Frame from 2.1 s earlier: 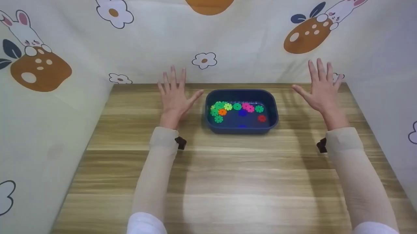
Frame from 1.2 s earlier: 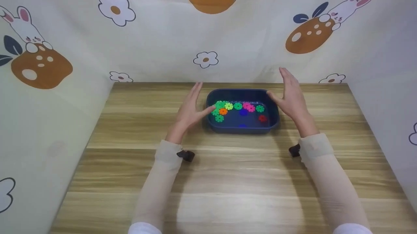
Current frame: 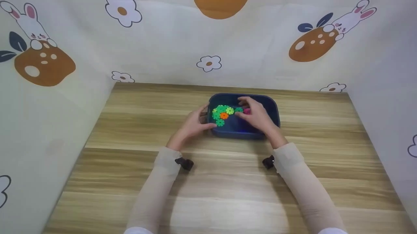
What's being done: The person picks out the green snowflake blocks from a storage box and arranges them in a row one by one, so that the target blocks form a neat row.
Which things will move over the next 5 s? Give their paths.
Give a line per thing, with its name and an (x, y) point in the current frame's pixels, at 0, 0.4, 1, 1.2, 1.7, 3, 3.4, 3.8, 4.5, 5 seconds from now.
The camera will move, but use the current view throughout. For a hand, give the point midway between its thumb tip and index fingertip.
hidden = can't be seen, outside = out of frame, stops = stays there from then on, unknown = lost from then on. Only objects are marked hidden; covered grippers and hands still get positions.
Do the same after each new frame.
green snowflake block: (220, 122) (220, 122) (220, 122) (220, 122) (220, 122) (217, 124) (216, 122) (220, 117) (242, 96) (266, 88)
right hand: (234, 108) (226, 117) (220, 123) (219, 123) (216, 124) (215, 125) (213, 122) (218, 115) (240, 94) (265, 87)

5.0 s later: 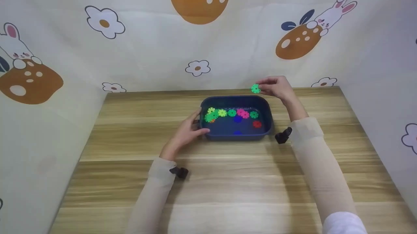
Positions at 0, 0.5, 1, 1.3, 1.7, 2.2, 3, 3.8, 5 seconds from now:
green snowflake block: (255, 88) (272, 90) (279, 97) (280, 102) (279, 105) stops
right hand: (255, 87) (272, 90) (279, 97) (279, 101) (280, 104) (279, 104) (282, 103) (269, 94) (210, 115)

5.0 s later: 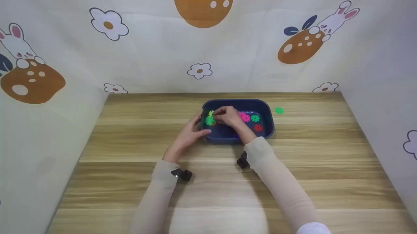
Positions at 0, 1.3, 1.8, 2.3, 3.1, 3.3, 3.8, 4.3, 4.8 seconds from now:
green snowflake block: (210, 121) (210, 128) (209, 131) (210, 130) (221, 113) (226, 110) (243, 102) (260, 99) (272, 98)
right hand: (211, 118) (207, 130) (207, 130) (206, 128) (220, 111) (225, 108) (243, 101) (260, 98) (272, 97)

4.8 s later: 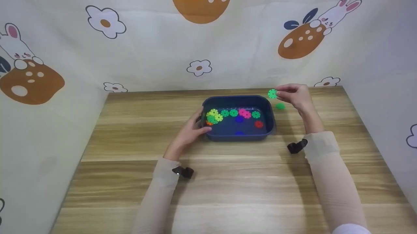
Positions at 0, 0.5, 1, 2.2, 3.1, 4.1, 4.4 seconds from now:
green snowflake block: (272, 94) (284, 95) (292, 99) (290, 105) stops
right hand: (273, 92) (285, 94) (294, 98) (290, 105) (291, 106) (293, 102) (292, 100)

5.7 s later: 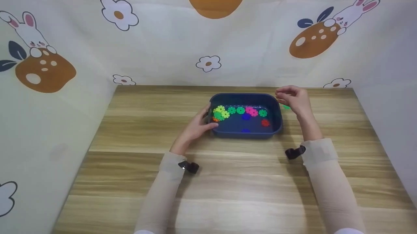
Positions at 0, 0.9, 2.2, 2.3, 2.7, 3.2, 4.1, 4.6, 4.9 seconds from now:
green snowflake block: (218, 116) (218, 116) (219, 113) (218, 113) (217, 113) (216, 114) (225, 104) (238, 95) (248, 90)
right hand: (274, 94) (235, 104) (221, 112) (219, 113) (217, 117) (215, 114) (224, 102) (237, 93) (247, 89)

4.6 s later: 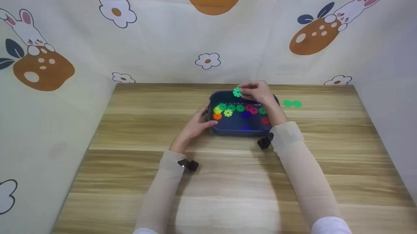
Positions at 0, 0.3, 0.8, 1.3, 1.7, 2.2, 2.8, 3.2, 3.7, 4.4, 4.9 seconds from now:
green snowflake block: (237, 92) (247, 88) (266, 81) (284, 79) (299, 83) (308, 93) (309, 101) (307, 104) stops
right hand: (237, 91) (247, 87) (265, 82) (284, 79) (298, 83) (307, 93) (309, 101) (307, 103) (307, 103) (305, 95) (293, 90)

